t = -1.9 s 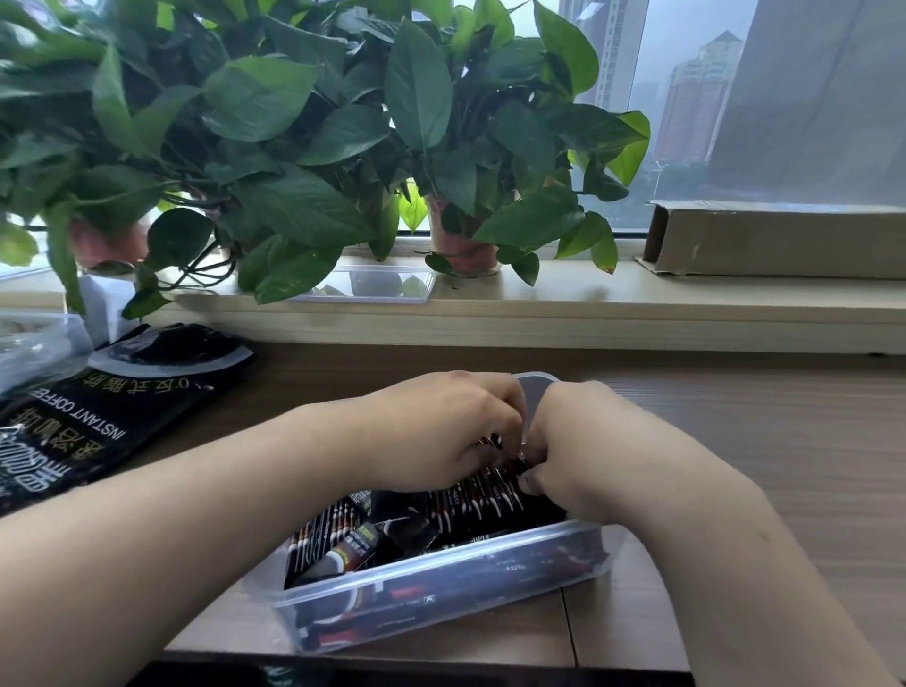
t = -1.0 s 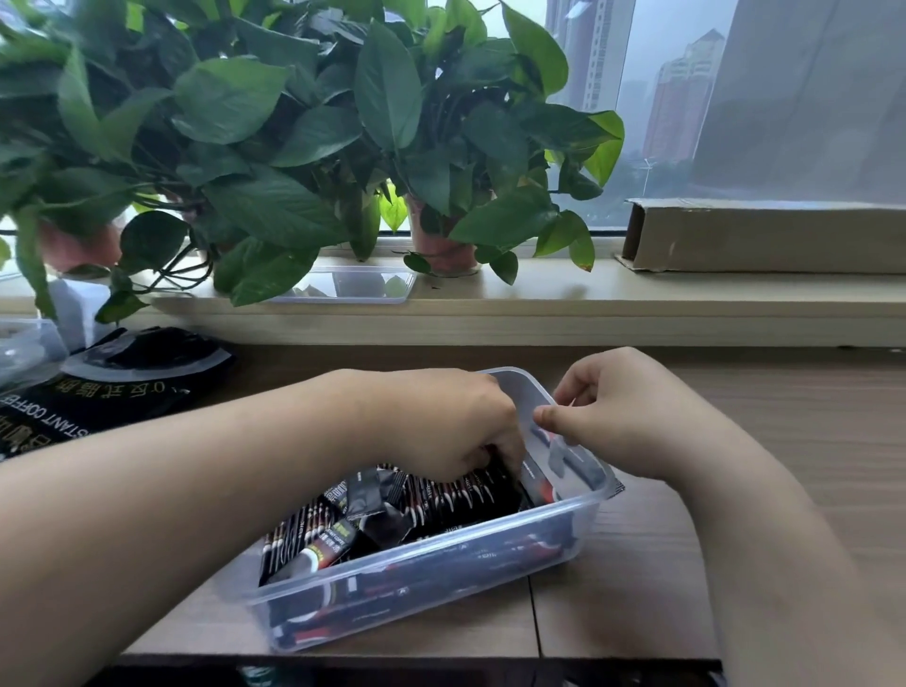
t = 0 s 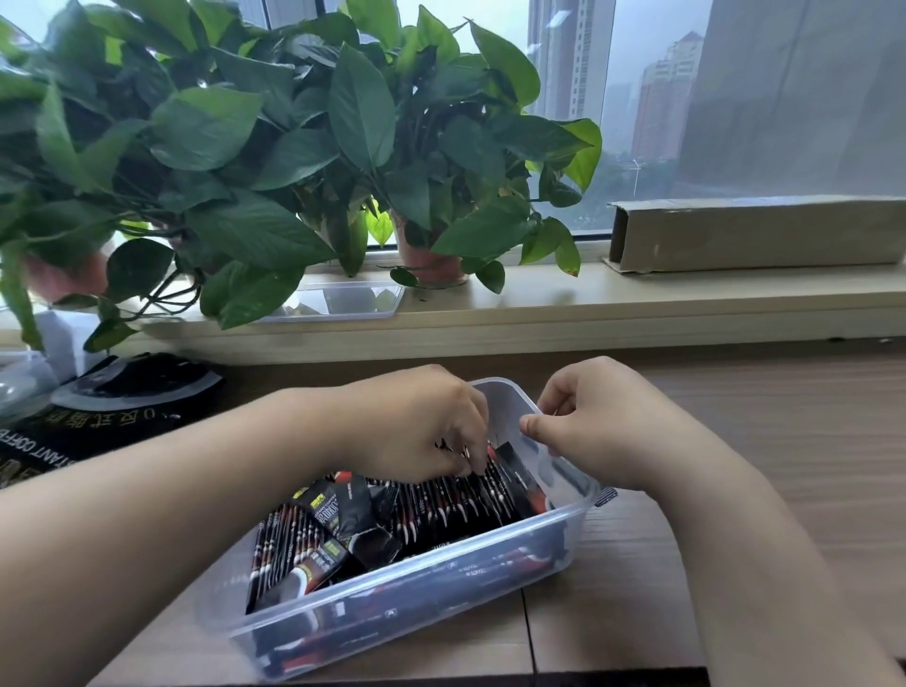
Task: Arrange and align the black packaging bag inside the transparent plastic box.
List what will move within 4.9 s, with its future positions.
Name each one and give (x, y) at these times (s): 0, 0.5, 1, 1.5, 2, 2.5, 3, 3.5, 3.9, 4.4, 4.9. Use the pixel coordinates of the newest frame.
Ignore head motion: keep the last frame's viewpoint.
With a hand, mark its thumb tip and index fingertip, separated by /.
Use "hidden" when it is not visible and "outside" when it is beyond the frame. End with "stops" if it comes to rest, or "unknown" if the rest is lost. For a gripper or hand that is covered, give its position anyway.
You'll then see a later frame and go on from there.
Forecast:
left hand: (462, 467)/(482, 478) (467, 468)/(507, 492) (491, 476)/(494, 449) (472, 489)/(505, 483) (468, 486)/(499, 482) (487, 474)/(494, 460) (473, 483)/(509, 463) (474, 490)/(500, 478) (466, 460)/(480, 473) (481, 489)/(503, 463) (461, 476)/(464, 476)

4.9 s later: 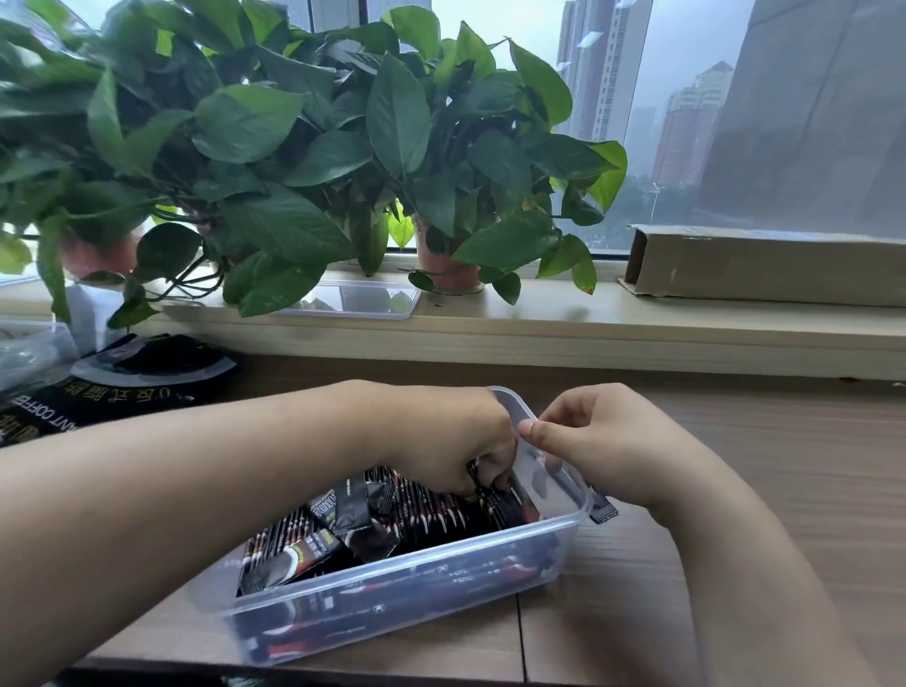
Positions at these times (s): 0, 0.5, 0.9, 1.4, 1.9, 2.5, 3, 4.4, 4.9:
transparent plastic box: (394, 533) (393, 533) (395, 533) (396, 527) (396, 527) (396, 522) (383, 523) (416, 507) (412, 510)
small bunch of black and red coffee sachets: (357, 516) (357, 516) (357, 516) (357, 516) (357, 516) (357, 516) (357, 516) (365, 470) (382, 417)
left hand: (465, 481)/(468, 481) (471, 494)/(477, 484) (479, 489)/(494, 480) (478, 478)/(504, 487) (479, 464)/(507, 474) (462, 457)/(498, 476) (474, 469)/(498, 487) (287, 402)/(299, 405) (286, 378)/(292, 377)
right hand: (517, 418)/(536, 443) (516, 418)/(535, 444) (514, 419)/(535, 443) (563, 407)/(568, 444) (537, 386)/(547, 413) (518, 394)/(527, 423) (505, 407)/(516, 426) (342, 514)/(403, 494) (393, 459)/(418, 458)

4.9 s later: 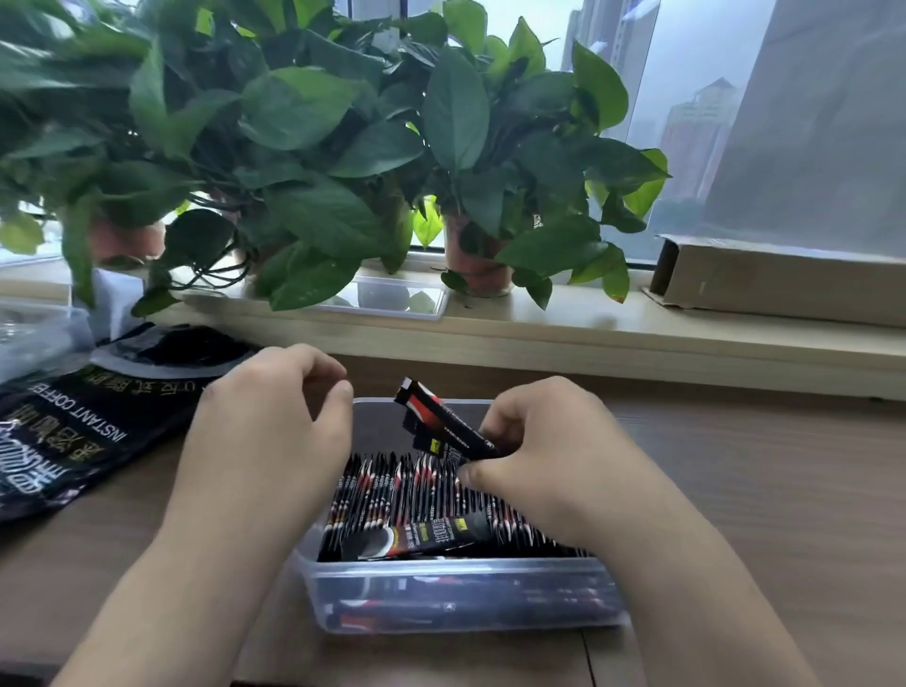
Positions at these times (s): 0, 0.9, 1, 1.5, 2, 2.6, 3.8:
bunch of black coffee sachets: (418, 537) (443, 542) (449, 550) (468, 545) (475, 395) (465, 365) (422, 399)
small bunch of black and red coffee sachets: (447, 425) (554, 354) (558, 355) (584, 342) (559, 352) (474, 362) hidden
left hand: (343, 378)/(350, 378) (438, 543)/(432, 524) (431, 537)/(427, 535) (441, 544)/(439, 536) (473, 381)/(465, 383) (464, 383)/(470, 352) (422, 357)/(455, 366)
right hand: (455, 469)/(485, 469) (545, 399)/(570, 412) (547, 399)/(574, 409) (571, 385)/(599, 398) (533, 393)/(538, 379) (475, 396)/(455, 348) (398, 522)/(470, 283)

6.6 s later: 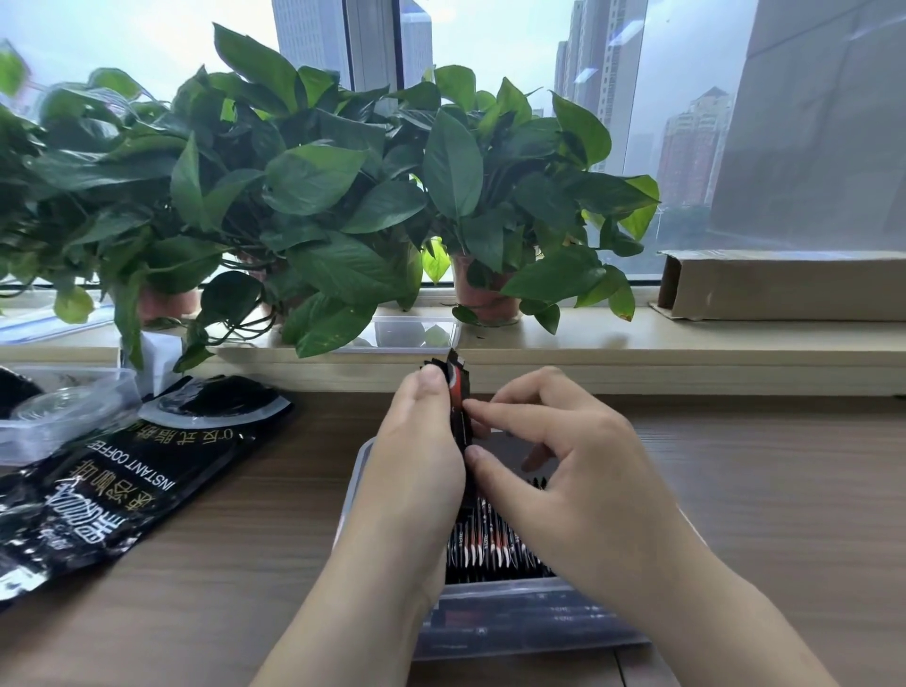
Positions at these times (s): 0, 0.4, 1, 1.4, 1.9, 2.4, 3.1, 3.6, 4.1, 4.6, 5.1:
bunch of black coffee sachets: (456, 414) (443, 411) (453, 415) (454, 423) (440, 426) (456, 447) (434, 465) (448, 464) (431, 461) (454, 451) (462, 459)
black coffee sachet: hidden hidden hidden hidden hidden (495, 435) (638, 542) hidden hidden hidden hidden
black coffee sachet: hidden hidden hidden hidden hidden hidden hidden (477, 482) (622, 482) hidden hidden
right hand: (468, 451)/(456, 405) (444, 448)/(435, 390) (472, 456)/(458, 375) (450, 472)/(445, 360) (469, 436)/(453, 410) (499, 446)/(479, 451) (605, 492)/(630, 504) (480, 475)/(482, 487) (642, 471)/(635, 487) (489, 456)/(503, 485) (523, 455)/(515, 477)

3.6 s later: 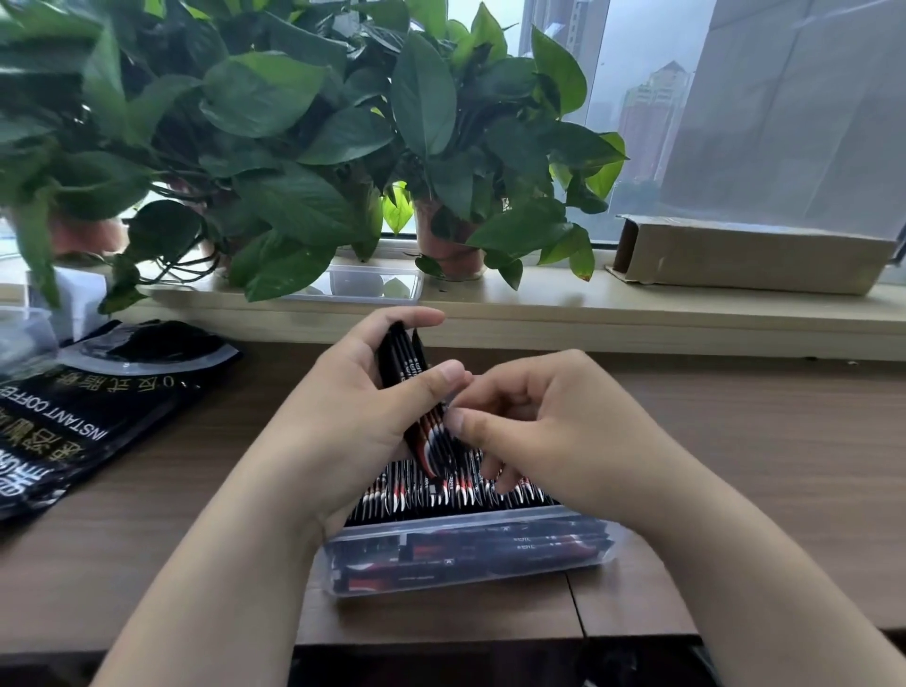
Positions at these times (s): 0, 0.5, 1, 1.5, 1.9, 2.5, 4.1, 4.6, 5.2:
bunch of black coffee sachets: (418, 405) (399, 404) (424, 393) (431, 402) (409, 393) (421, 401) hidden hidden hidden
black coffee sachet: (447, 422) (582, 425) hidden hidden hidden hidden hidden hidden hidden
black coffee sachet: hidden hidden hidden (473, 385) (580, 423) hidden hidden hidden hidden
left hand: (457, 376)/(453, 324) (438, 373)/(425, 316) (463, 356)/(454, 323) (449, 354)/(448, 320) (419, 338)/(414, 317) (432, 327)/(425, 354) (464, 474)/(413, 515) unknown
right hand: (451, 415)/(453, 427) (600, 414)/(593, 429) (463, 394)/(475, 423) (493, 396)/(485, 417) (576, 432)/(585, 427) (441, 401)/(438, 412) (507, 386)/(502, 399) (501, 394)/(494, 403) (500, 397)/(494, 404)

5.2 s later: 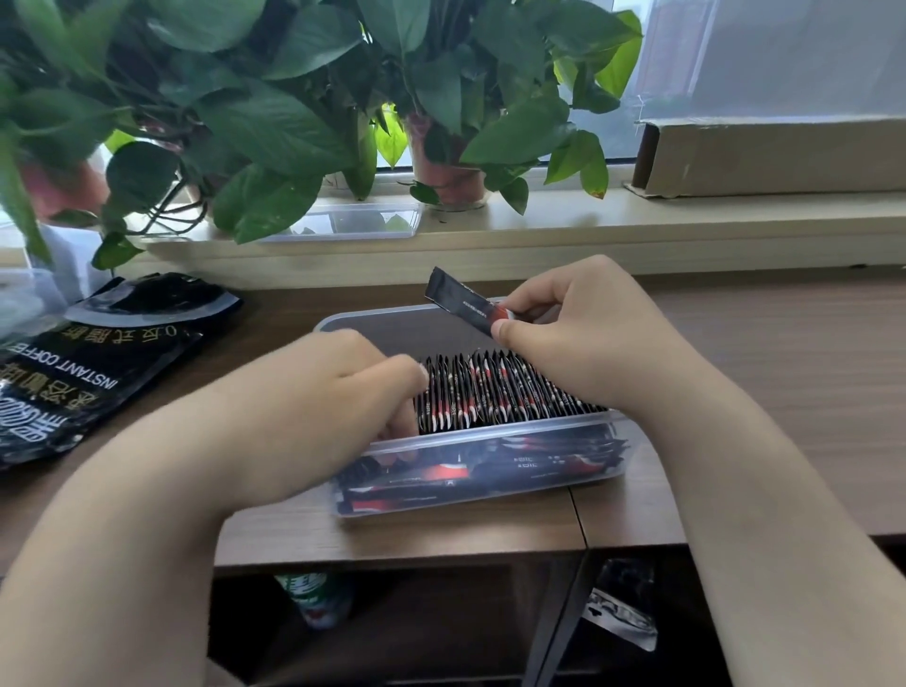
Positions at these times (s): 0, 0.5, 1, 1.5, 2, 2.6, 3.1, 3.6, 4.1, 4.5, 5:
black coffee sachet: (477, 307) (480, 310) (478, 309) (476, 312) (477, 310) (476, 311) (470, 311) (447, 429) (446, 458) hidden hidden
left hand: (440, 409)/(424, 455) (467, 395)/(434, 474) (448, 402)/(405, 481) (457, 395)/(386, 465) (501, 364)/(486, 437) (444, 390)/(429, 437) (473, 419)/(423, 468) (443, 456)/(462, 445) (411, 407)/(358, 461) (338, 344)/(333, 368) (393, 381)/(382, 341)
right hand: (496, 317)/(489, 325) (500, 320)/(494, 330) (500, 319)/(490, 327) (496, 321)/(490, 329) (498, 321)/(490, 328) (497, 322)/(491, 334) (492, 327)/(482, 323) (439, 440)/(427, 424) (419, 445)/(424, 444) (468, 341)/(467, 351) (447, 341)/(446, 353)

